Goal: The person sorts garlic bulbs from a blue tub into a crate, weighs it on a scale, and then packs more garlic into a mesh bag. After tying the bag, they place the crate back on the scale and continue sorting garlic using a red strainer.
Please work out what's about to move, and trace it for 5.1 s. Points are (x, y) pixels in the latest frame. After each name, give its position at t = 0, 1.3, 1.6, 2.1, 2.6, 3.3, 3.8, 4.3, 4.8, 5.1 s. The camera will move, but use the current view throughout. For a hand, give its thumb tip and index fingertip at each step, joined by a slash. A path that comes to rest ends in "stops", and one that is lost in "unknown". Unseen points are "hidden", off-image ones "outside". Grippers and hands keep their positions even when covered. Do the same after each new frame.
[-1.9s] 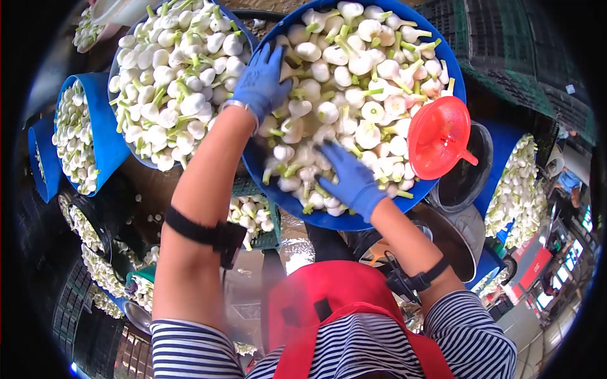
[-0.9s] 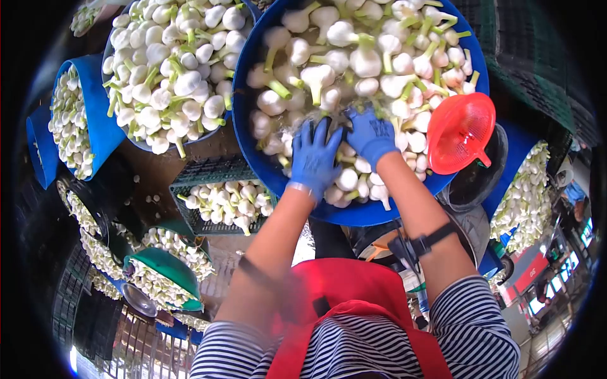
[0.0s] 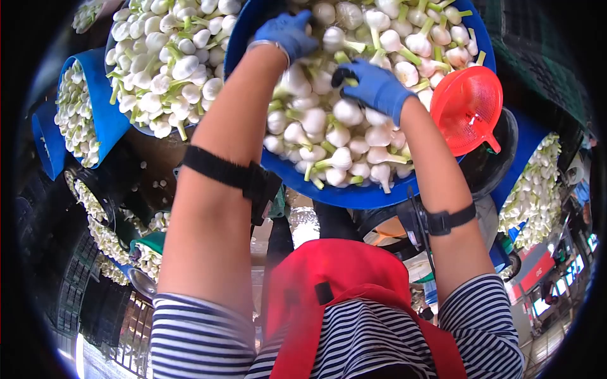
large handful of garlic bulbs: hidden hidden hidden hidden hidden (355, 164) (220, 204) hidden hidden hidden
left hand: (312, 41)/(309, 18) (243, 146)/(240, 117) (265, 91)/(270, 73) (266, 118)/(265, 93) (299, 43)/(284, 19) (308, 193)/(308, 146) (217, 226)/(212, 216) (278, 60)/(289, 35) (286, 41)/(283, 37) (292, 49)/(287, 44)
right hand: (345, 91)/(340, 83) (290, 164)/(282, 131) (370, 108)/(378, 74) (317, 22)/outside (313, 18)/(323, 14) (343, 187)/(364, 155) (217, 201)/(217, 168) (310, 58)/(317, 38) (296, 83)/(304, 50) (308, 97)/(317, 58)

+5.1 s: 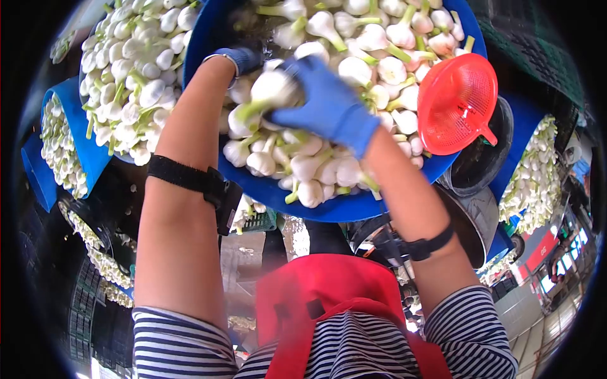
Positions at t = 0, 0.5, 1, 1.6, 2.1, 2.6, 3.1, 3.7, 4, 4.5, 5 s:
small handful of garlic bulbs: hidden (248, 68) (239, 152) (238, 235) hidden hidden hidden hidden hidden hidden hidden
small handful of garlic bulbs: hidden hidden (360, 114) (325, 245) (202, 244) hidden hidden hidden hidden hidden hidden
bunch of large green-stemmed garlic bulbs: hidden hidden hidden hidden hidden hidden hidden hidden hidden (282, 151) (273, 168)
left hand: (259, 59)/(254, 52) (232, 50)/(245, 46) (297, 116)/(299, 97) (228, 239)/(225, 212) (179, 245)/(181, 235) (210, 251)/(188, 235) (313, 75)/(285, 25) (322, 163)/(321, 133) (310, 149)/(316, 137) (291, 159)/(287, 134) (285, 174)/(274, 147)
right hand: (274, 115)/(280, 68) (317, 28)/(301, 20) (350, 142)/(363, 104) (337, 264)/(335, 227) (208, 255)/(206, 234) (304, 173)/(347, 146) (314, 151)/(327, 132) outside (312, 23)/(323, 5) outside (301, 64)/(305, 46)

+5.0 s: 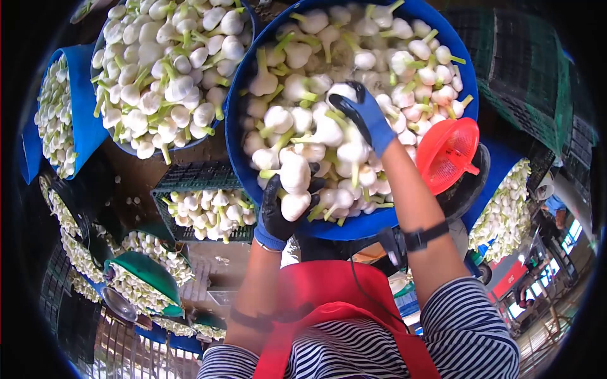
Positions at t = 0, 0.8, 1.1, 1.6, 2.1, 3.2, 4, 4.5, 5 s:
dark green plastic crate: (206, 202) (206, 202) (206, 202) (206, 202) (206, 202) (214, 218) (226, 304) (226, 323) (231, 319)
bunch of large green-stemmed garlic bulbs: (295, 187) (306, 213) (331, 201) (274, 250) (197, 269) hidden hidden hidden hidden
white garlic bulb: hidden hidden hidden (379, 82) (230, 225) hidden hidden hidden hidden
left hand: (306, 193)/(298, 168) (301, 206)/(305, 186) (335, 202)/(325, 188) (253, 229)/(265, 225) (202, 271)/(196, 260) (169, 236)/(171, 231) (240, 317)/(240, 312) (254, 324)/(250, 317) (239, 316)/(233, 310)
right hand: (334, 100)/(338, 84) (364, 121)/(367, 100) (328, 65)/(339, 54) (386, 97)/(375, 71) (235, 235)/(224, 211) (263, 199)/(260, 196) (214, 299)/(218, 298) (197, 324)/(197, 323) (235, 323)/(233, 322)

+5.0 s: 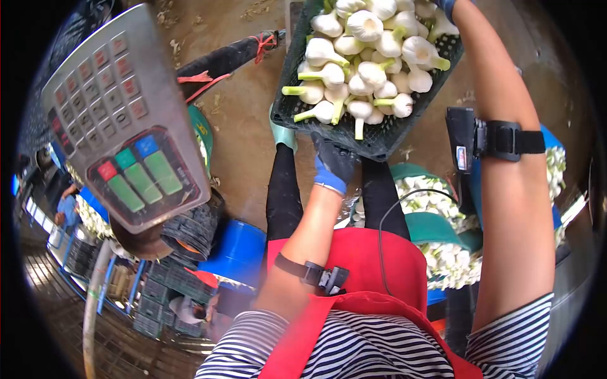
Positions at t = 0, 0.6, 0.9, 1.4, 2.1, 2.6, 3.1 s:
dark green plastic crate: (368, 66) (352, 52) (352, 52) (358, 60) stops
small green-stemmed garlic bulb: hidden hidden hidden hidden hidden (352, 102) (332, 174)
left hand: (307, 126)/(331, 113) (302, 156)/(298, 145) (305, 161)/(308, 147) (289, 174)/(293, 162) (368, 100)/(357, 74) (351, 111)/(339, 93) (317, 174)/(334, 164)
right hand: outside (454, 122)/(463, 101) (427, 54)/(434, 25) outside (404, 94)/(423, 67) (374, 98)/(388, 81) (331, 197)/(345, 165)

